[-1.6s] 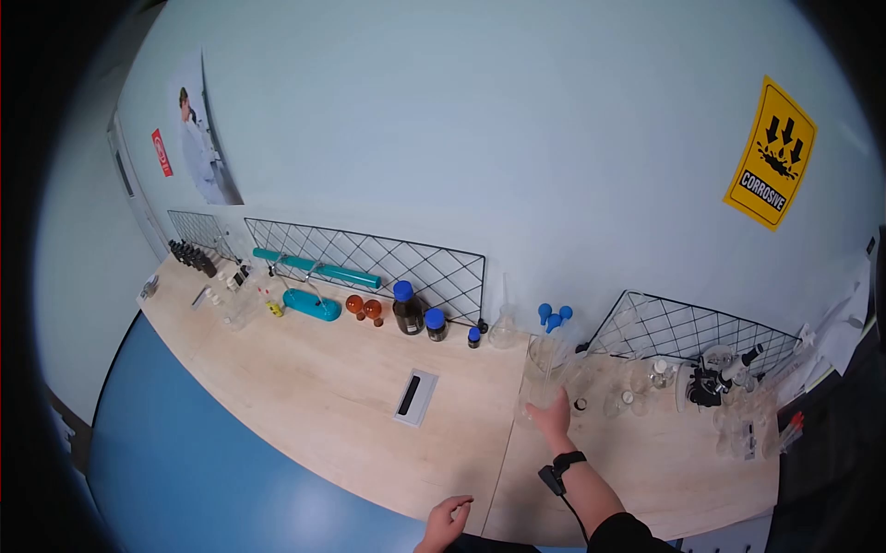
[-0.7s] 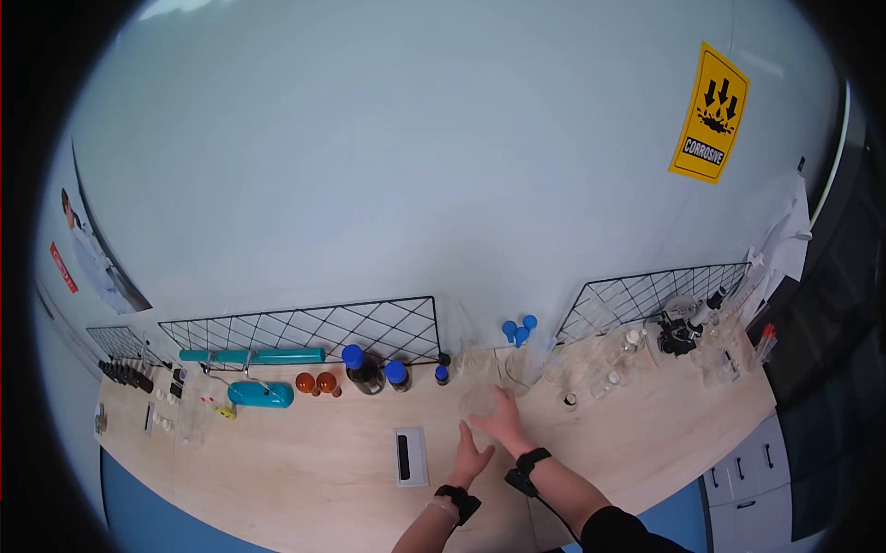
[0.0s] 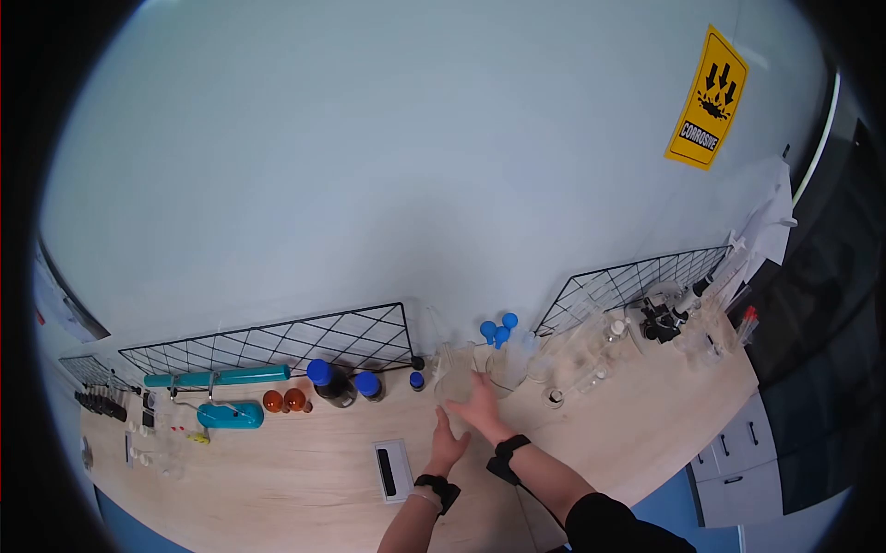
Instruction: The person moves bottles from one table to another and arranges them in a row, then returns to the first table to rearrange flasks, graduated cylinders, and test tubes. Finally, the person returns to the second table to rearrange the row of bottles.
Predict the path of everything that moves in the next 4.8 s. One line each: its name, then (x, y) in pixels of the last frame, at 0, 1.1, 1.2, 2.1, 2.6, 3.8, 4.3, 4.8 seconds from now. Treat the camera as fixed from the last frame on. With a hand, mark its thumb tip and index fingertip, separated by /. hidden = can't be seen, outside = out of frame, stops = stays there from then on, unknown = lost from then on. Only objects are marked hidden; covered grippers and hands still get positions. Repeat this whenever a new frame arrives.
left hand: (469, 434)/(436, 405) (540, 515)/(518, 483) (540, 516)/(517, 484) (540, 516)/(523, 480) (535, 545)/(522, 515) unknown
right hand: (448, 403)/(470, 371) (550, 404)/(561, 393) (551, 403)/(560, 393) (557, 400)/(573, 386) (548, 468)/(552, 454) unknown

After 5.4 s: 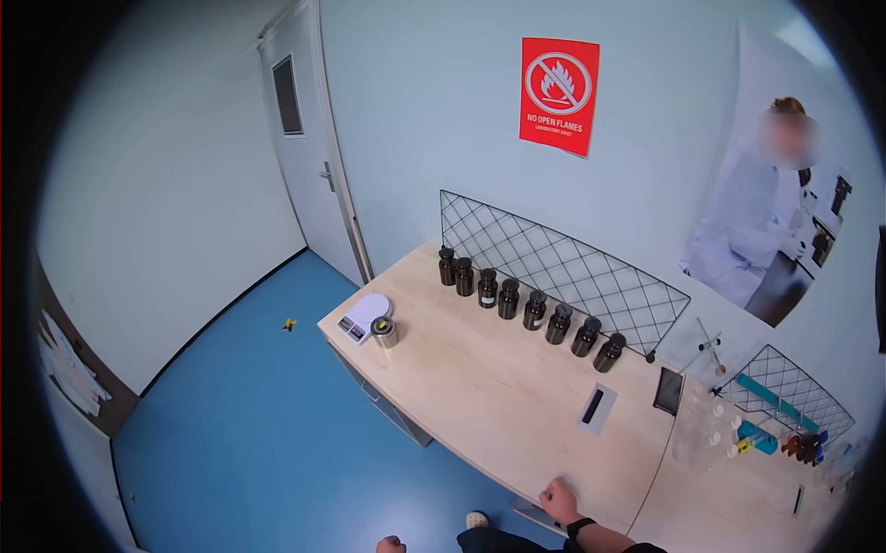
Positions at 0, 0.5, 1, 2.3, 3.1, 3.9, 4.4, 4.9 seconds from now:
left hand: (404, 545)/(400, 544) (440, 442)/(433, 426) (449, 397)/(458, 380) (449, 391)/(457, 380) stops
right hand: (543, 494)/(549, 491) (534, 449)/(541, 446) (586, 367)/(590, 367) (553, 309)/(567, 304) (555, 309)/(570, 309) (540, 298)/(544, 279) (530, 300)/(533, 287) (526, 300)/(536, 287)

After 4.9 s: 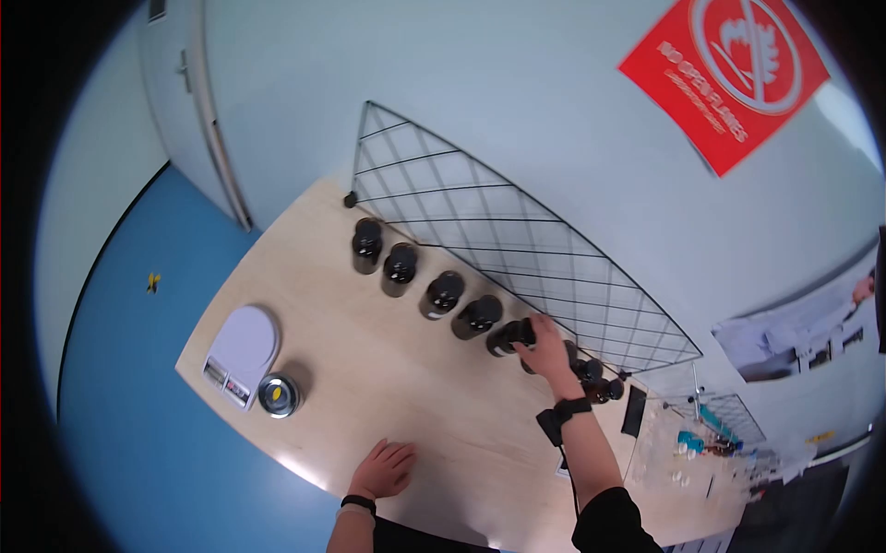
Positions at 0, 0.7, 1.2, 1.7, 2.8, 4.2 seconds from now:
right hand: (518, 342)/(532, 318) (596, 383)/(608, 358) (581, 377)/(597, 360) (583, 380)/(597, 359) (610, 397)/(617, 374) (625, 376)/(647, 355)

